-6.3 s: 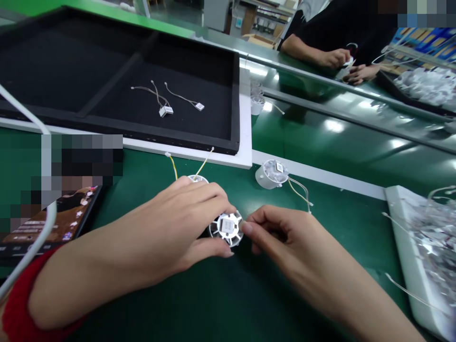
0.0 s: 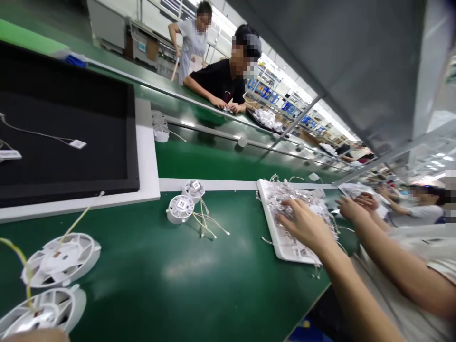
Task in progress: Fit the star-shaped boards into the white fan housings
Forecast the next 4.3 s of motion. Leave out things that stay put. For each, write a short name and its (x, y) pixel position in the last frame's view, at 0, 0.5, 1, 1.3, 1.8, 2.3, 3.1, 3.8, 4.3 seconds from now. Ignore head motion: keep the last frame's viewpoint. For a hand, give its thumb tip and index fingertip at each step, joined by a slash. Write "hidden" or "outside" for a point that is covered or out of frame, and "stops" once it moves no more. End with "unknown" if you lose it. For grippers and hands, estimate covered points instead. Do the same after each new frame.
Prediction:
bunch of star-shaped boards with wires: hidden hidden (174, 253) (159, 245) (165, 250) (172, 255) stops
small white connector with wire: hidden hidden hidden hidden hidden hidden (156, 252) (167, 207) (169, 203)

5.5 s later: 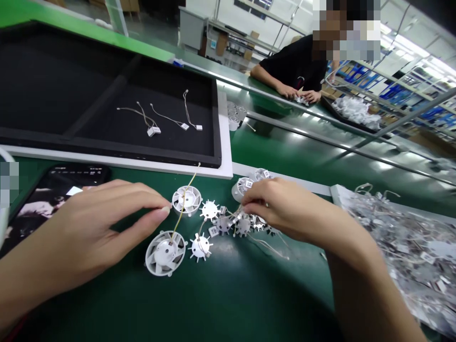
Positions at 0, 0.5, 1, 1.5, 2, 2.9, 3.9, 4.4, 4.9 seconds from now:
star-shaped board with wired connector: hidden (245, 197) (228, 209) (209, 212) (206, 211) (201, 232) (219, 209) (177, 227) (174, 227)
left hand: (166, 211)/(168, 212) (168, 211)/(169, 213) (182, 231)/(188, 196) (182, 224)/(197, 224) (173, 208)/(181, 210) (180, 232)/(196, 237) (184, 226)/(194, 201) (182, 224)/(195, 209) (187, 221)/(190, 226)
right hand: (246, 206)/(243, 216) (262, 165)/(257, 170) (236, 175)/(246, 164) (234, 172)/(233, 172) (250, 173)/(242, 179) (231, 204)/(230, 215) (268, 153)/(282, 150) (211, 205)/(219, 150) (189, 232)/(200, 242)

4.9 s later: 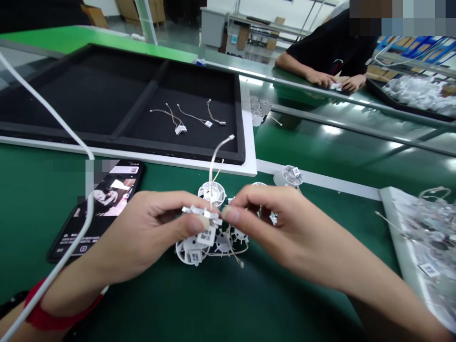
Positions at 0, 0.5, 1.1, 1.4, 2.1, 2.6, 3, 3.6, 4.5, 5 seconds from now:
star-shaped board with wired connector: (203, 219) (205, 221) (215, 252) (214, 237) (220, 242) (222, 229) (215, 217) (211, 216) (216, 222) (209, 234)
left hand: (216, 213)/(217, 218) (213, 207)/(212, 206) (221, 267)/(239, 235) (223, 266)/(232, 223) (217, 252)/(242, 225) (220, 240)/(238, 214) (212, 218)/(223, 197) (209, 210)/(213, 201) (206, 228)/(218, 221) (193, 261)/(191, 215)

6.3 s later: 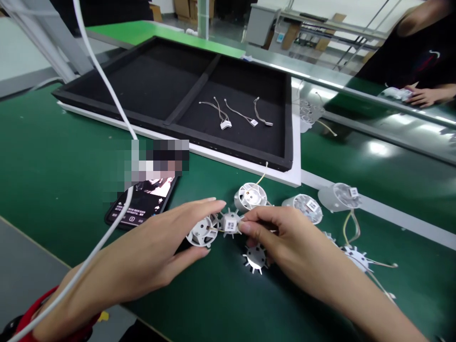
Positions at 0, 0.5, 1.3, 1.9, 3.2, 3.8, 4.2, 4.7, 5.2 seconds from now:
white fan housing with yellow wire: (202, 230) (197, 230) (202, 228) (201, 229) (202, 227) (201, 228) (201, 227) (202, 226) (204, 207)
star-shaped board with wired connector: (231, 223) (212, 223) (204, 225) (204, 227) (201, 226) (200, 227) (200, 226) (201, 226) (205, 205)
left hand: (204, 242)/(224, 206) (208, 236)/(214, 203) (196, 234)/(205, 211) (204, 237)/(213, 213) (205, 236)/(213, 214) (207, 243)/(214, 212) (210, 239)/(214, 216) (208, 245)/(207, 219) (198, 215)/(207, 205)
right hand: (240, 221)/(246, 245) (218, 224)/(220, 250) (229, 235)/(224, 243) (223, 229)/(217, 232) (228, 233)/(218, 237) (226, 233)/(218, 238) (246, 237)/(233, 254) (229, 238)/(226, 246) (252, 210)/(241, 204)

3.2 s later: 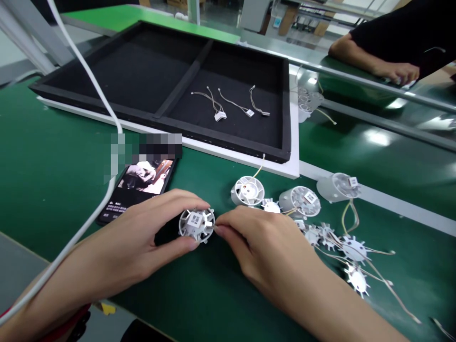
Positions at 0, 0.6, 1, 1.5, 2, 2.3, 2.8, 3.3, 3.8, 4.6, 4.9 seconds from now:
white fan housing with yellow wire: (197, 224) (196, 225) (196, 224) (196, 224) (199, 203) (209, 183) (229, 166) stops
white fan housing with yellow wire: (248, 192) (248, 192) (248, 192) (248, 192) (248, 190) (247, 194) (249, 191) (249, 195) (212, 222) (210, 235) (212, 236)
star-shaped board with wired connector: (197, 222) (196, 223) (196, 223) (196, 223) (199, 201) (210, 181) (229, 162) stops
left hand: (200, 234)/(208, 210) (202, 240)/(209, 208) (205, 236)/(210, 212) (202, 242)/(202, 216) (192, 212)/(201, 202) (193, 195)/(203, 175) (190, 183)/(196, 164) (210, 210)/(226, 186) (206, 228)/(224, 204) (206, 240)/(227, 217) (213, 245)/(230, 220)
right hand: (224, 228)/(215, 233) (222, 229)/(214, 234) (243, 232)/(230, 250) (225, 234)/(222, 242) (248, 205)/(237, 199) (249, 200)/(242, 186) (253, 195)/(248, 184) (250, 201)/(247, 188) (234, 221)/(224, 224) (240, 213)/(239, 229) (255, 212)/(246, 214)

